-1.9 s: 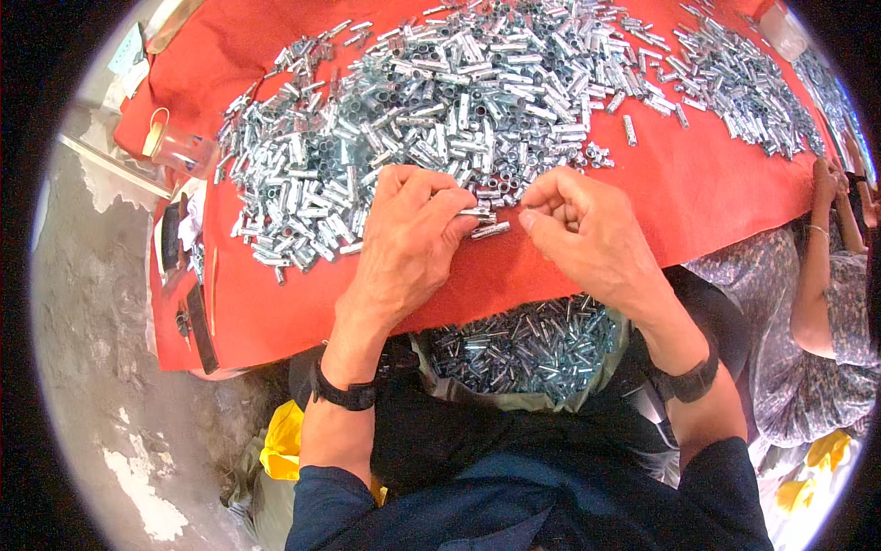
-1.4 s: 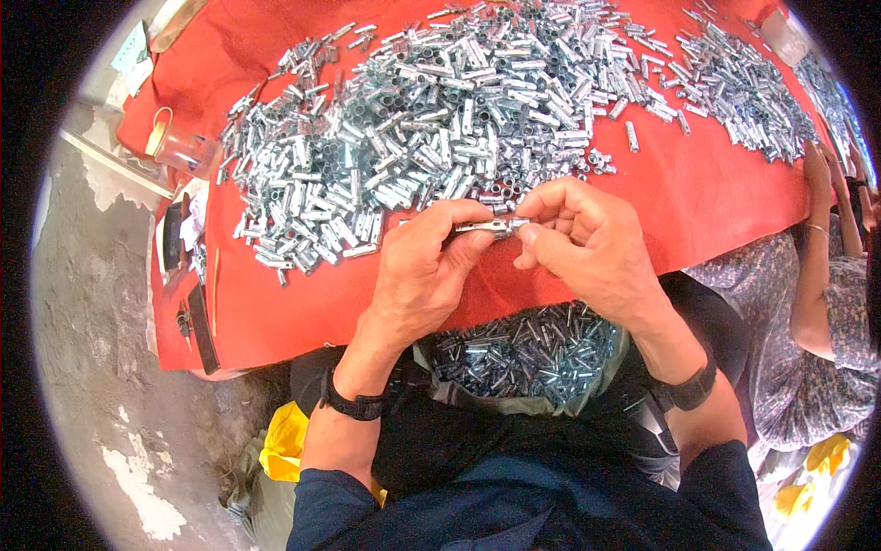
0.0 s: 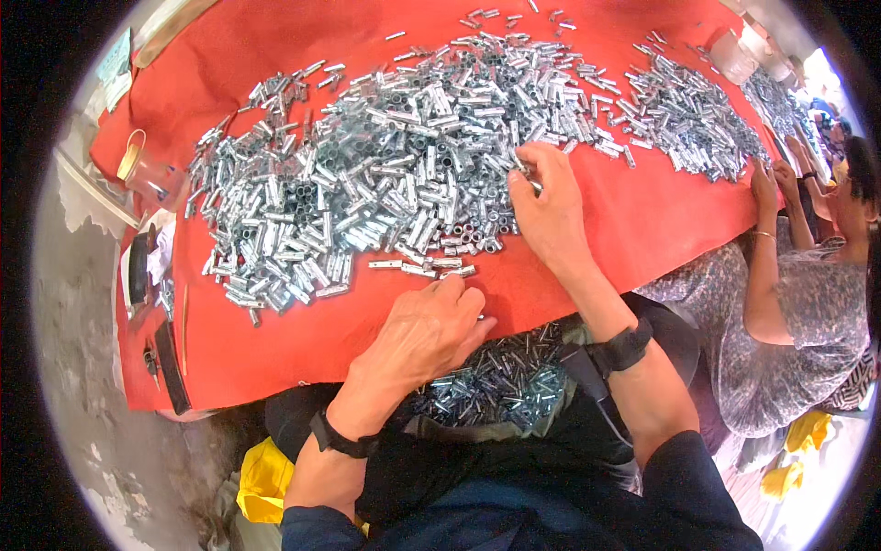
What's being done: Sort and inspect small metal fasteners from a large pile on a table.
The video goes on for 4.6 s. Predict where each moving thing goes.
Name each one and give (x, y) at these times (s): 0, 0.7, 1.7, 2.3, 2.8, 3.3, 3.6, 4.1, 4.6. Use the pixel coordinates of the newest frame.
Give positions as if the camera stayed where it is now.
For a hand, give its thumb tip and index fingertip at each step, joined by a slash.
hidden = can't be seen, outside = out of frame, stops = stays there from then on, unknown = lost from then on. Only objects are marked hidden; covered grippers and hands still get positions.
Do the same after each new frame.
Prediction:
silver metal sleeve: hidden hidden (466, 226) (454, 261) (464, 280) (424, 254) (441, 266) (449, 271) hidden
small metal cone nut: hidden hidden hidden (521, 246) (480, 271) (481, 271) (474, 275) (470, 276) hidden
left hand: (484, 326)/(465, 314) (493, 291)/(468, 286) (459, 235)/(458, 214) (438, 274)/(439, 258) (455, 292)/(465, 274) (444, 259)/(429, 239) (453, 255)/(437, 257) (458, 266)/(459, 266) (480, 304)/(464, 295)
right hand: (516, 176)/(524, 154) (459, 196)/(448, 179) (515, 263)/(512, 251) (524, 252)/(530, 243) (488, 273)/(493, 265) (493, 274)/(487, 263) (486, 279)/(481, 265) (481, 281)/(484, 274) (475, 308)/(480, 305)

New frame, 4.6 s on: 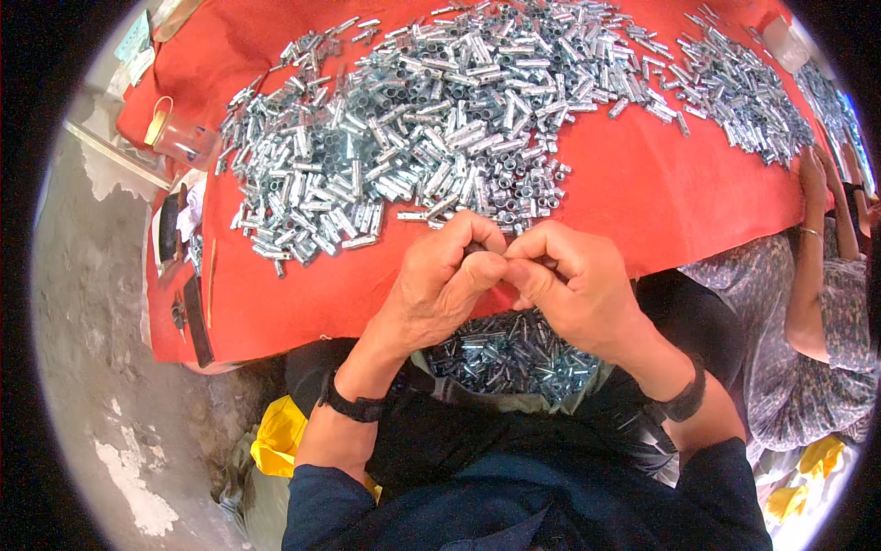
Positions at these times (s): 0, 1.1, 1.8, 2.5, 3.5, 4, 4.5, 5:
silver metal sleeve: hidden hidden hidden (483, 219) (483, 238) (487, 239) (501, 285) hidden
left hand: (510, 264)/(496, 253) (447, 200)/(429, 195) (484, 237)/(490, 211) (483, 241)/(487, 209) (489, 234)/(491, 226) (492, 237)/(494, 229) (524, 311)/(498, 277) (500, 267)/(491, 237)
right hand: (505, 269)/(512, 266) (489, 234)/(494, 218) (533, 211)/(536, 205) (522, 236)/(515, 226) (514, 251)/(521, 240) (516, 253)/(523, 244) (526, 262)/(528, 270) (522, 227)/(528, 219)

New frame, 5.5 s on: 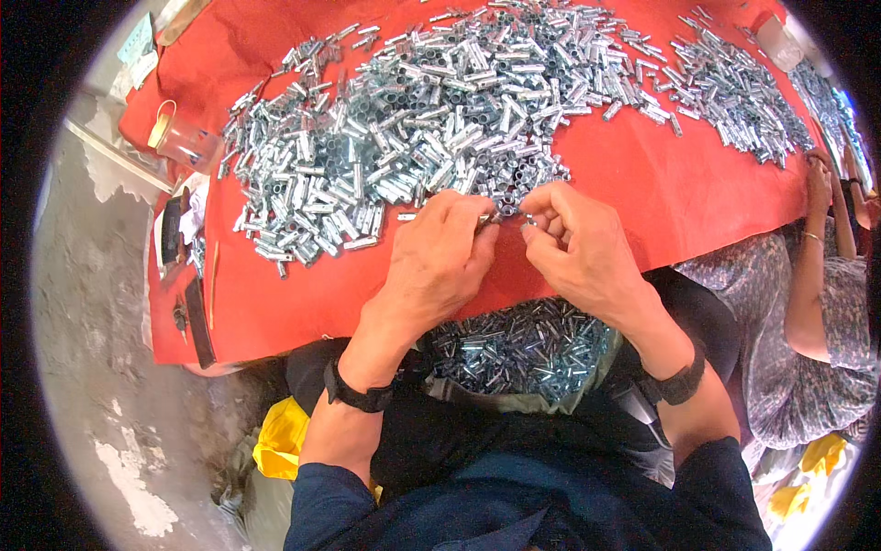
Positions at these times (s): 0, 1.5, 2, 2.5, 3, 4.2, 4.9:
silver metal sleeve: (486, 219) (528, 307) hidden hidden hidden hidden hidden
silver metal sleeve: hidden hidden hidden (480, 236) (471, 213) (487, 265) hidden
left hand: (484, 226)/(488, 210) (526, 330)/(511, 300) (436, 245)/(439, 233) (475, 252)/(475, 224) (475, 230)/(470, 216) (514, 288)/(495, 259) (470, 233)/(470, 214)
right hand: (533, 232)/(539, 217) (524, 227)/(527, 222) (494, 245)/(487, 240) (519, 226)/(525, 216) (511, 242)/(507, 233) (510, 268)/(512, 269) (523, 220)/(519, 217)

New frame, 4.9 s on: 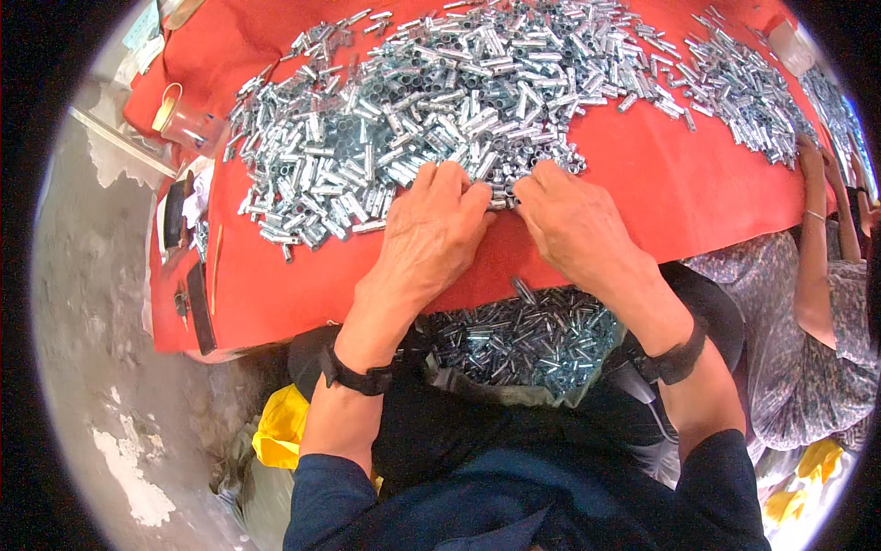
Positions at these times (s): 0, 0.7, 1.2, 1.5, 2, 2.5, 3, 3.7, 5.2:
silver metal sleeve: hidden (504, 225) (497, 220) (498, 220) (518, 283) hidden hidden hidden hidden
silver metal sleeve: hidden hidden hidden hidden hidden hidden (462, 157) (474, 195) hidden
small metal cone nut: hidden hidden hidden hidden hidden hidden (542, 205) (516, 214) hidden
left hand: (480, 219)/(482, 200) (496, 235)/(504, 214) (491, 227)/(499, 209) (495, 232)/(501, 212) (519, 288)/(503, 276) (488, 144)/(486, 108) (462, 189)/(479, 165) (480, 205)/(474, 181) (513, 273)/(514, 235)
right hand: (535, 207)/(531, 204) (528, 225)/(530, 213) (526, 224)/(522, 215) (523, 223)/(522, 216) (528, 206)/(541, 205) (519, 220)/(520, 210) (548, 214)/(559, 204) (519, 221)/(521, 215) (546, 209)/(549, 208)

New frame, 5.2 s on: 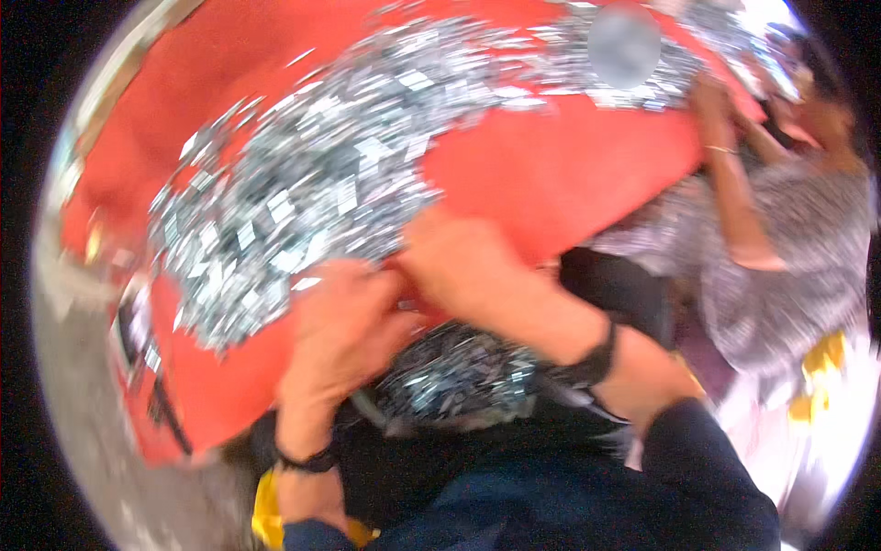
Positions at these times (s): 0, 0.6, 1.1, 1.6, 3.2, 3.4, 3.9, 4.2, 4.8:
silver metal sleeve: hidden hidden (365, 275) (351, 262) hidden hidden hidden hidden hidden
small metal cone nut: hidden hidden hidden hidden hidden hidden (393, 260) (389, 257) (373, 280)
left hand: (408, 322)/(395, 289) (318, 268)/(314, 250) (366, 288)/(356, 272) (358, 283)/(352, 258) (404, 339)/(385, 314) (350, 273)/(326, 253) (365, 278)/(352, 266) (346, 273)/(339, 249) (334, 265)/(330, 252)
right hand: (422, 253)/(426, 250) (382, 270)/(380, 257) (389, 274)/(392, 265) (387, 280)/(383, 271) (393, 277)/(390, 270) (399, 278)/(389, 274) (401, 260)/(405, 253) (400, 261)/(405, 255) (382, 286)/(385, 282)

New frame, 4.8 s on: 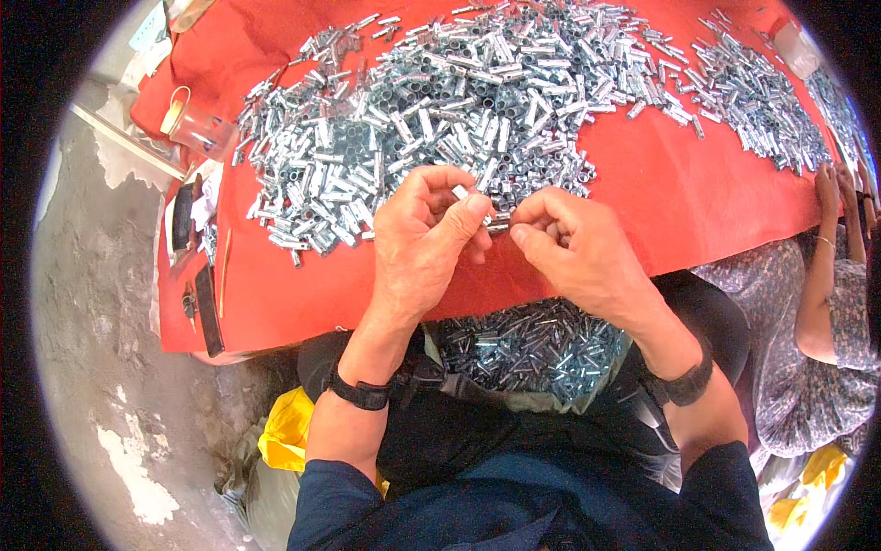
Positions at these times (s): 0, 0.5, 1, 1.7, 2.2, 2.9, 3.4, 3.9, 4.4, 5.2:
silver metal sleeve: (464, 194) (486, 215) (502, 220) (512, 256) hidden hidden hidden hidden hidden hidden
silver metal sleeve: hidden hidden hidden hidden hidden (491, 194) (496, 216) (505, 234) (504, 259) (533, 299)
left hand: (479, 196)/(473, 182) (491, 200)/(478, 204) (497, 207)/(503, 210) (536, 270)/(518, 254) (489, 237)/(489, 206) (497, 214)/(495, 196) (495, 201)/(494, 203) (530, 257)/(512, 232) (533, 271)/(509, 263) (513, 264)/(502, 227)
right hand: (520, 236)/(522, 233) (524, 229)/(521, 216) (522, 235)/(521, 227) (535, 251)/(539, 255) (557, 205)/(563, 198) (542, 226)/(546, 215) (530, 230)/(526, 220) (526, 241)/(526, 246) (565, 214)/(568, 221) (577, 209)/(579, 195)

